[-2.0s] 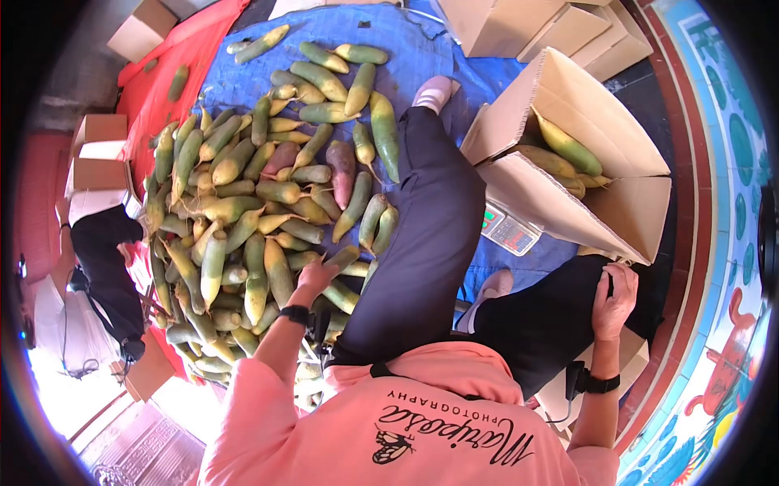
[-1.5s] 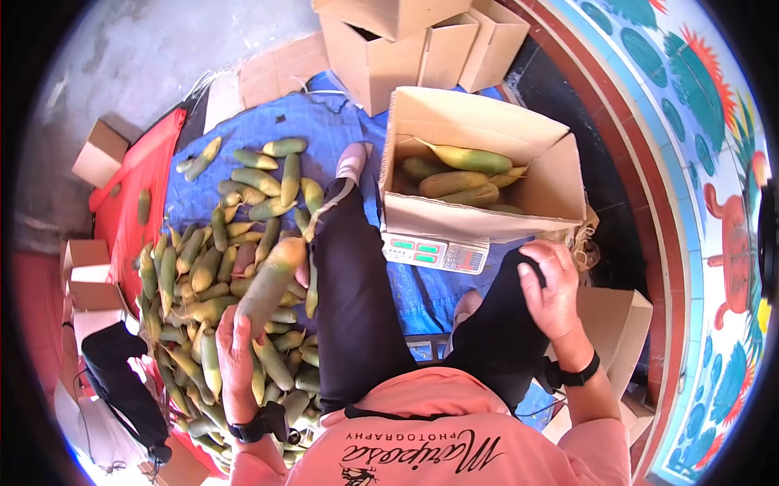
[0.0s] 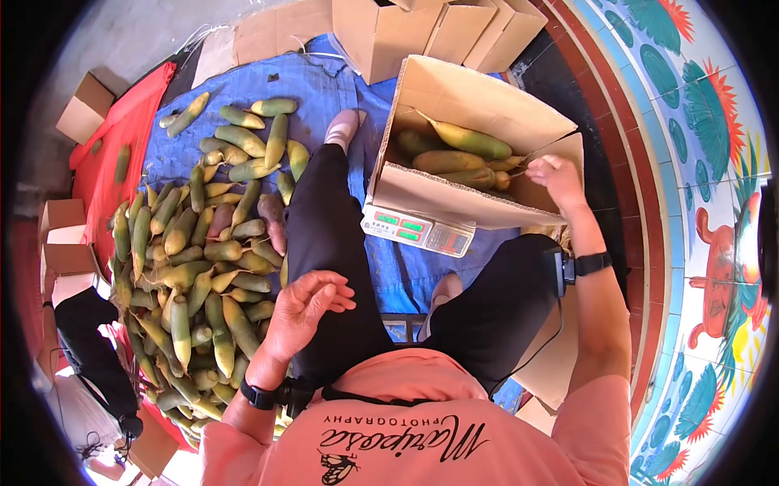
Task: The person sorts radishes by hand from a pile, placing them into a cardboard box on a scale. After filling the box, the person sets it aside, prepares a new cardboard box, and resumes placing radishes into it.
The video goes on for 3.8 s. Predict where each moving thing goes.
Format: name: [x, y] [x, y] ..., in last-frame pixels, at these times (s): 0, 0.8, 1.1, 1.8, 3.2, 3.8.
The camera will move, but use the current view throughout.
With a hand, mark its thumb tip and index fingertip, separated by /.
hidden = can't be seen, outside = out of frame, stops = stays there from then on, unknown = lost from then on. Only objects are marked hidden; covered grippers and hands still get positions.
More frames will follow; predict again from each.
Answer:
large green-yellow radish: [291, 334] [291, 334] [294, 335] [282, 343] [515, 155] [449, 154]
left hand: [331, 286]/[343, 279] [273, 324]/[270, 320] [292, 337]/[286, 320] [281, 357]/[277, 334] [257, 286]/[265, 278] [261, 310]/[264, 308]
right hand: [538, 161]/[530, 167] [538, 265]/[540, 257] [534, 263]/[535, 254] [536, 262]/[536, 256] [573, 171]/[566, 159] [547, 156]/[542, 153]

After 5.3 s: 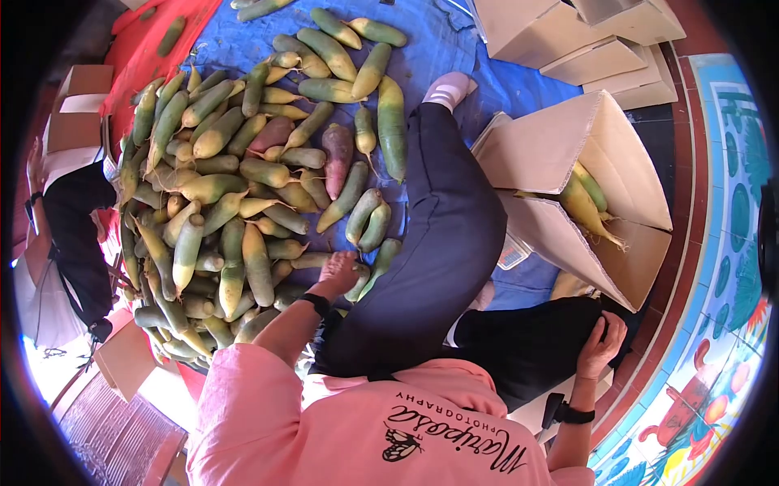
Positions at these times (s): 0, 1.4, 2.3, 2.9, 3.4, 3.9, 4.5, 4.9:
short pale green radish: [353, 282] [482, 344] [618, 209] [587, 169] stops
slender yellowish radish: [312, 260] [312, 260] [312, 260] [312, 260] [312, 260] [340, 278] [450, 316] [601, 408]
left hand: [356, 270]/[353, 258] [485, 391]/[492, 342] [354, 286]/[366, 274] [315, 250]/[318, 251] [318, 277]/[322, 255] [330, 273]/[332, 265] [349, 288]/[349, 244] [519, 362]/[588, 357]
right hand: [604, 319]/[605, 314] [535, 393]/[550, 360] [654, 231]/[641, 239] [637, 323]/[632, 321] [599, 336]/[602, 332] [599, 334]/[602, 329] [592, 370]/[620, 358] [577, 376]/[625, 362]

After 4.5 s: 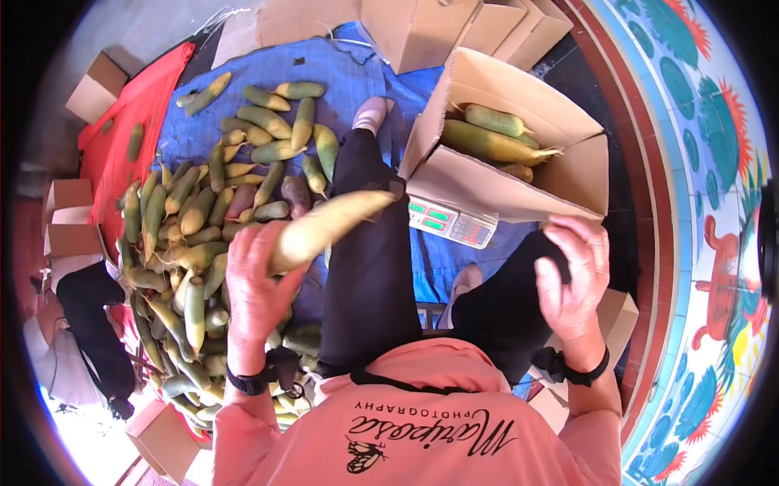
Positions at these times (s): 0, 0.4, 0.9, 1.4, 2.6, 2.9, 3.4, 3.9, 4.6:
empty cardboard box: [609, 334] [609, 334] [609, 334] [609, 334] [609, 334] [609, 334] [609, 334] [609, 334] [589, 339]
short pale green radish: [494, 120] [494, 120] [494, 120] [494, 120] [508, 134] [528, 137] [540, 112] [502, 148] [502, 148]
slender yellowish radish: [329, 225] [492, 241] [471, 234] [213, 206] [227, 207] stops
left hand: [299, 265]/[281, 224] [424, 259]/[456, 214] [389, 287]/[388, 236] [208, 250]/[182, 231] [409, 251]/[397, 204] [406, 250]/[395, 204] [403, 250]/[396, 206] [403, 248]/[397, 206] [408, 242]/[407, 207]
right hand: [533, 259]/[548, 229] [518, 269]/[550, 227] [517, 285]/[547, 254] [582, 157]/[583, 151] [529, 135]/[532, 143] [557, 133]/[557, 142] [603, 111]/[595, 119] [574, 134]/[574, 134] [581, 352]/[588, 355]

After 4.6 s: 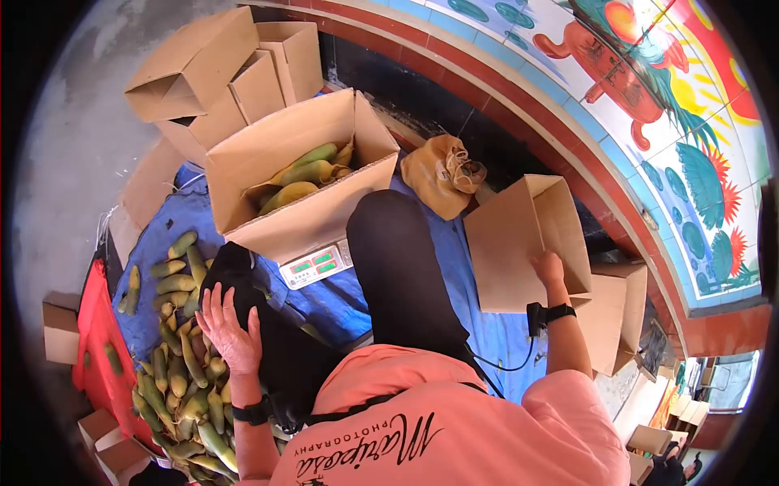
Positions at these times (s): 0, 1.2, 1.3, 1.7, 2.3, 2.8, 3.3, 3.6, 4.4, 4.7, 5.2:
cardboard box of radishes: [302, 176] [302, 176] [302, 176] [302, 176] [296, 169] [320, 167] [495, 254] [535, 340] [536, 350] stops
empty cardboard box: [526, 243] [346, 28] [349, 44] [370, 85] [369, 100] stops
left hand: [250, 308]/[229, 289] [242, 293]/[227, 282] [241, 291]/[227, 281] [242, 287]/[228, 278] [228, 204]/[216, 215] [229, 200]/[227, 213] [420, 220]/[407, 218] [489, 306]/[479, 305] [247, 269]/[243, 271] [251, 299]/[243, 296] [262, 285]/[252, 287]
right hand: [531, 259]/[544, 254] [368, 59]/[370, 49] [361, 69]/[364, 63] [366, 103]/[369, 98] [367, 137]/[383, 139] [411, 148]/[409, 150] [545, 300]/[547, 303] [567, 386]/[566, 389] [595, 184]/[586, 187] [493, 269]/[494, 267] [488, 306]/[487, 307]

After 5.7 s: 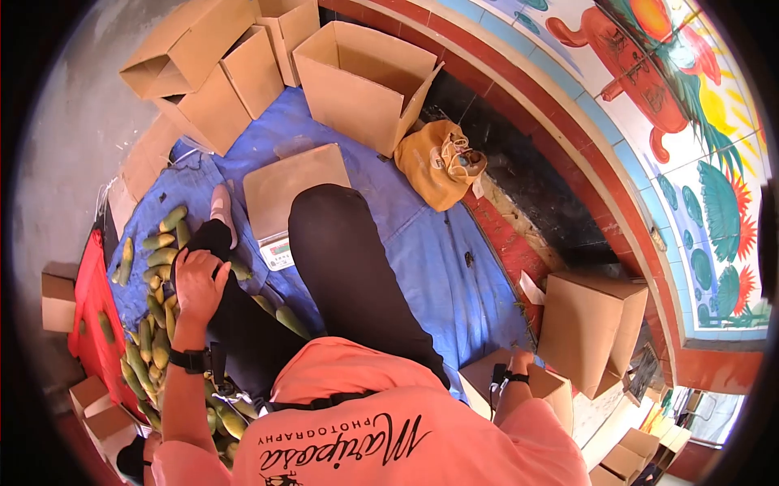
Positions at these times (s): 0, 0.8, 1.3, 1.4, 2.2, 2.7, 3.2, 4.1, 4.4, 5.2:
cardboard box of radishes: [517, 389] [502, 399] [502, 399] [502, 399] hidden hidden hidden hidden hidden hidden
open cardboard box: [593, 330] [586, 326] [516, 213] [483, 167] [259, 114] [284, 150] [295, 157] stops
left hand: [227, 265]/[217, 267] [222, 269]/[212, 272] [219, 272]/[209, 273] [217, 274]/[206, 275] [200, 285]/[191, 282] [198, 282]/[189, 282] unknown
right hand: [506, 357]/[509, 359] [581, 332]/[589, 331] [555, 271]/[558, 263] [537, 242]/[541, 222] [209, 179]/[207, 168] [250, 208]/[248, 199] [257, 208]/[249, 195] [364, 204]/[354, 195] [362, 203]/[353, 196] [351, 205]/[342, 197]

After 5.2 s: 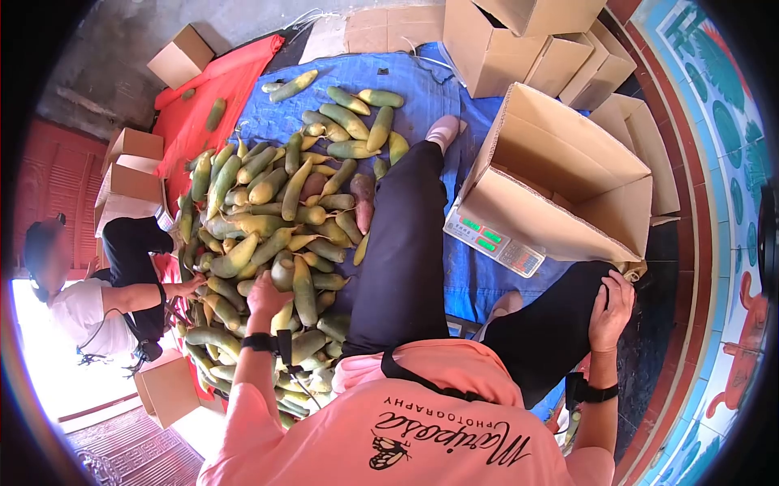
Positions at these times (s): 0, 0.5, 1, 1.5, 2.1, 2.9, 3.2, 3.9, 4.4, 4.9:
thick green radish with yellow tip: [282, 286] [294, 245] [575, 217] [569, 169] [526, 158] stops
curved green-yellow radish: [268, 248] [268, 248] [268, 248] [268, 248] [268, 248] [268, 248] [279, 280] [365, 259] [604, 218] [572, 186]
left hand: [291, 297]/[271, 276] [279, 263]/[252, 189] [528, 248]/[522, 180] [501, 166]/[487, 136] [496, 159]/[493, 128] [277, 274]/[273, 273] [295, 310]/[275, 313] [351, 316]/[356, 274] [496, 216]/[500, 158] [493, 204]/[510, 155]
right hand: [605, 289]/[607, 279] [562, 319]/[571, 293] [594, 306]/[573, 299] [589, 186]/[603, 196] [599, 199]/[596, 201] [608, 288]/[608, 279] [604, 282]/[603, 275] [556, 288]/[557, 243] [669, 242]/[656, 223] [595, 180]/[600, 183]

